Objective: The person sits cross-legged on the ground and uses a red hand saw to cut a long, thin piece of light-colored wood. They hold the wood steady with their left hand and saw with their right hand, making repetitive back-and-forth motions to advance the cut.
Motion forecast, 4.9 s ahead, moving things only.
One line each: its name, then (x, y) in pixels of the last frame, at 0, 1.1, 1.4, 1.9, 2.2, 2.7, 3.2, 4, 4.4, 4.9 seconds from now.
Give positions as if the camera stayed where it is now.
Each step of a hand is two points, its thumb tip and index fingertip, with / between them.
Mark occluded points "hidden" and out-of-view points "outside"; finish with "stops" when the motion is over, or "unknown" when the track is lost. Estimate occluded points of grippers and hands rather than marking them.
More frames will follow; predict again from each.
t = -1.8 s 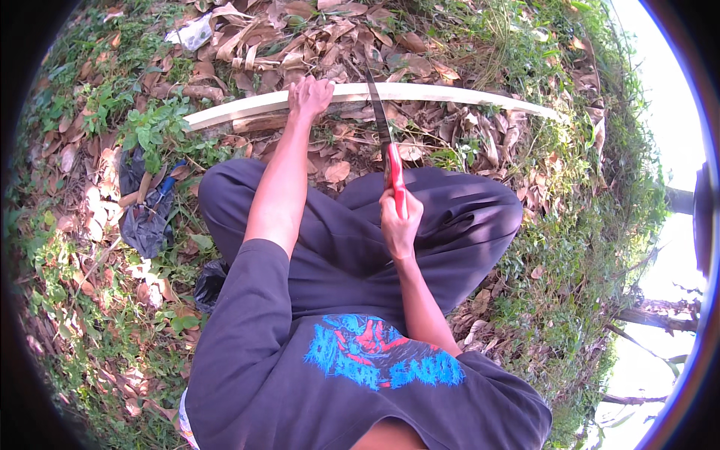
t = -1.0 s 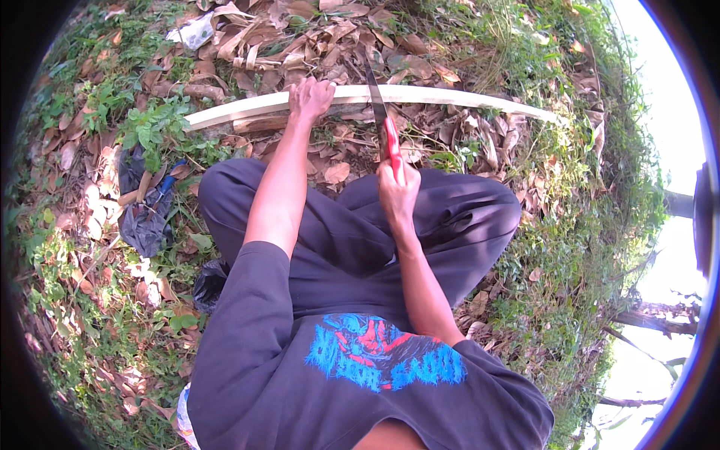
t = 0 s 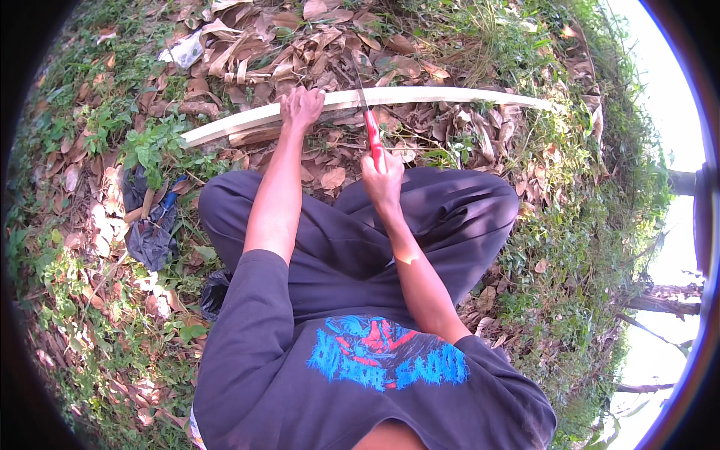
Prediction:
red-handled hand saw: (369, 118) (393, 142) (393, 143) (387, 157) (386, 144) (380, 136) (383, 134) (380, 139) (385, 159) (386, 155)
right hand: (368, 158)/(372, 168) (394, 188)/(392, 180) (398, 186)/(399, 183) (398, 202)/(390, 219) (408, 186)/(393, 204) (395, 174)/(382, 190) (401, 170)/(386, 188) (384, 179)/(380, 195) (392, 204)/(388, 219) (395, 201)/(390, 217)

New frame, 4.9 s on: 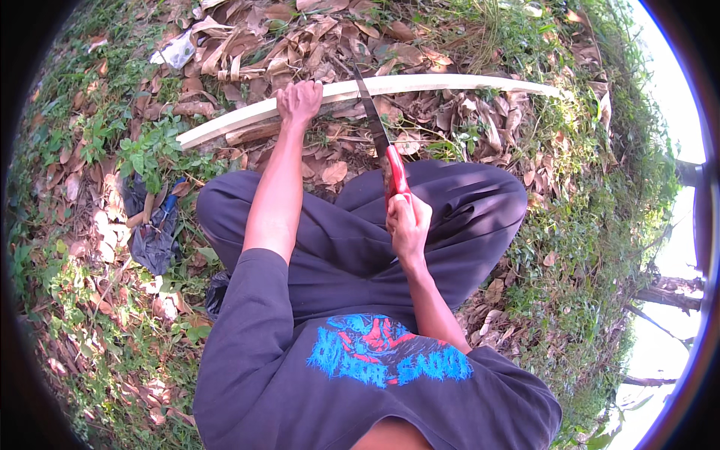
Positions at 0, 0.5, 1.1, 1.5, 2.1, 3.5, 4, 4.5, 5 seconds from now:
red-handled hand saw: (387, 148) (383, 145) (376, 125) (381, 145) (379, 131) (376, 136) (372, 125) (371, 109) (366, 104)
right hand: (397, 197)/(393, 213) (388, 193)/(384, 209) (380, 165)/(379, 183) (387, 195)/(383, 211) (391, 174)/(383, 191) (391, 179)/(383, 198) (388, 164)/(381, 181) (385, 145)/(379, 163) (372, 139)/(373, 155)

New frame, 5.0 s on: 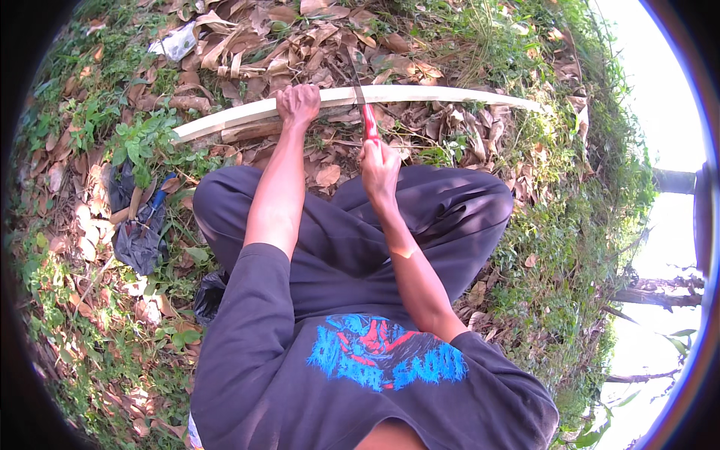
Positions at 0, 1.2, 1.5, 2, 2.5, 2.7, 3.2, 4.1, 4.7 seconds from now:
red-handled hand saw: (364, 109) (382, 128) (376, 109) (373, 111) (376, 116) (372, 115) (370, 112) (376, 127) (372, 121)
right hand: (369, 143)/(368, 159) (395, 165)/(387, 182) (385, 134)/(379, 150) (376, 143)/(375, 160) (383, 148)/(377, 163) (378, 152)/(372, 168) (378, 145)/(373, 162) (390, 163)/(384, 178) (382, 154)/(376, 171)

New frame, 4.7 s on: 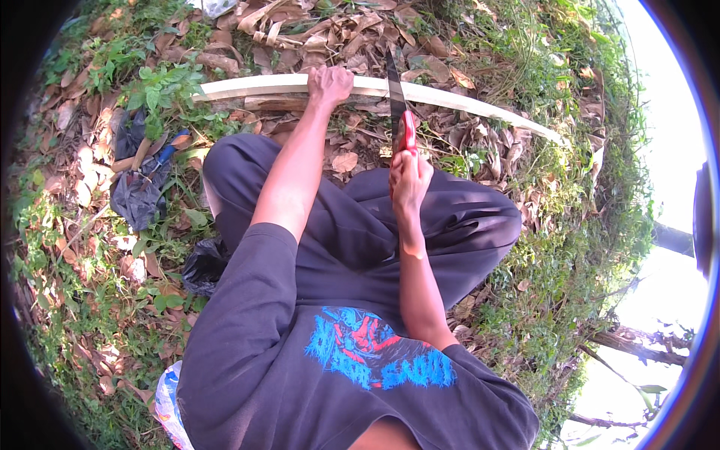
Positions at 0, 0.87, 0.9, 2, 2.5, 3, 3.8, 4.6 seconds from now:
red-handled hand saw: (402, 117) (403, 137) (404, 145) (404, 132) (401, 114) (403, 109) (399, 157) (398, 104)
right hand: (406, 152)/(396, 167) (409, 179)/(401, 192) (410, 191)/(402, 205) (408, 175)/(399, 189) (405, 153)/(396, 167) (407, 146)/(397, 159) (403, 204)/(393, 217) (400, 140)/(392, 152)

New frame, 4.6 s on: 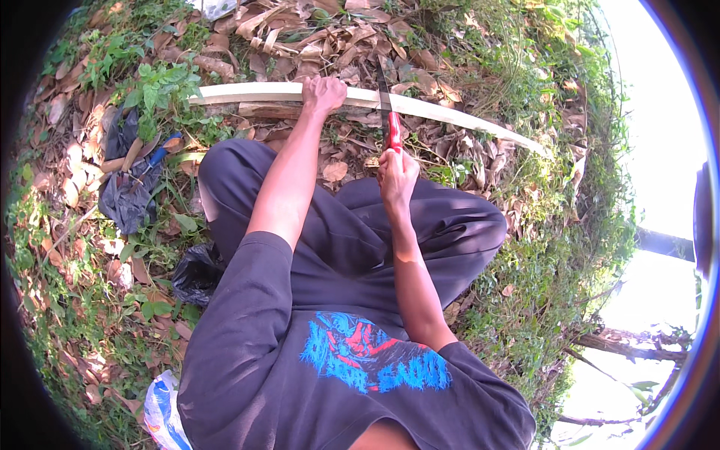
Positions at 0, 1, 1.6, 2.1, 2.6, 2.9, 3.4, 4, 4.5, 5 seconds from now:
red-handled hand saw: (389, 116) (395, 127) (393, 118) (391, 127) (390, 139) (395, 149) (400, 131) (390, 139) (383, 143) (382, 144)
long thin light-colored wood strip: (379, 100) (377, 99) (377, 100) (375, 98) (373, 98) (374, 99) (374, 98) (373, 99) (368, 96) (364, 96)
left hand: (342, 85)/(332, 94) (339, 86)/(332, 92) (339, 87)/(331, 94) (335, 84)/(329, 91) (334, 84)/(327, 93) (340, 82)/(327, 92) (341, 82)/(328, 90) (335, 82)/(326, 90) (329, 79)/(321, 88) (328, 77)/(318, 87)
right hand: (391, 150)/(382, 162) (402, 163)/(394, 174) (390, 157)/(381, 168) (387, 166)/(380, 178) (383, 180)/(374, 192) (391, 196)/(385, 209) (408, 166)/(399, 178) (388, 184)/(381, 197) (377, 188)/(372, 198) (375, 188)/(371, 200)

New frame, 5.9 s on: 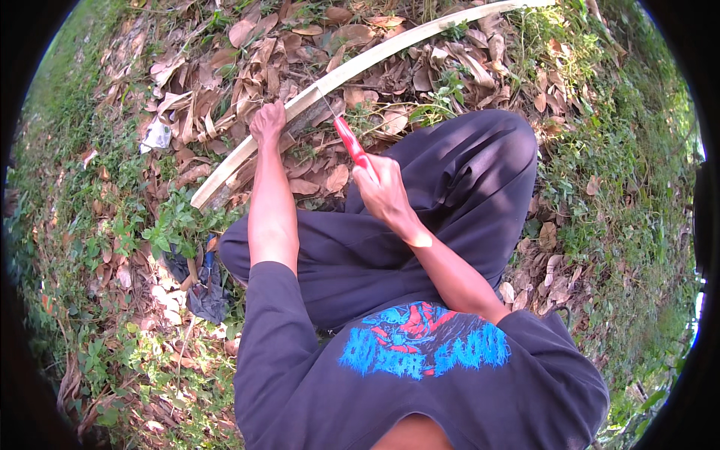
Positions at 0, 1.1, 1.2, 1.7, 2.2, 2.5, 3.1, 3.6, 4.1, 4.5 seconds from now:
red-handled hand saw: (339, 121) (337, 119) (327, 100) (323, 99) (327, 107) (336, 113) (331, 116) (329, 134) (333, 145) (350, 148)
long thin light-colored wood strip: (315, 91) (311, 93) (313, 94) (310, 94) (311, 94) (311, 93) (321, 89) (331, 84) stops
left hand: (277, 100)/(272, 111) (277, 99)/(272, 111) (276, 100)/(271, 112) (277, 100)/(271, 112) (277, 103)/(271, 114) (276, 103)/(270, 113) (279, 102)/(278, 111) (286, 101)/(291, 110) (287, 97)/(293, 110) (290, 99)/(297, 108)
right hand: (358, 168)/(365, 177) (356, 164)/(361, 172) (340, 135)/(348, 144) (332, 132)/(342, 141) (340, 150)/(345, 157) (354, 159)/(359, 167) (353, 158)/(359, 171) (362, 165)/(365, 178) (360, 186)/(359, 186) (378, 187)/(378, 194)

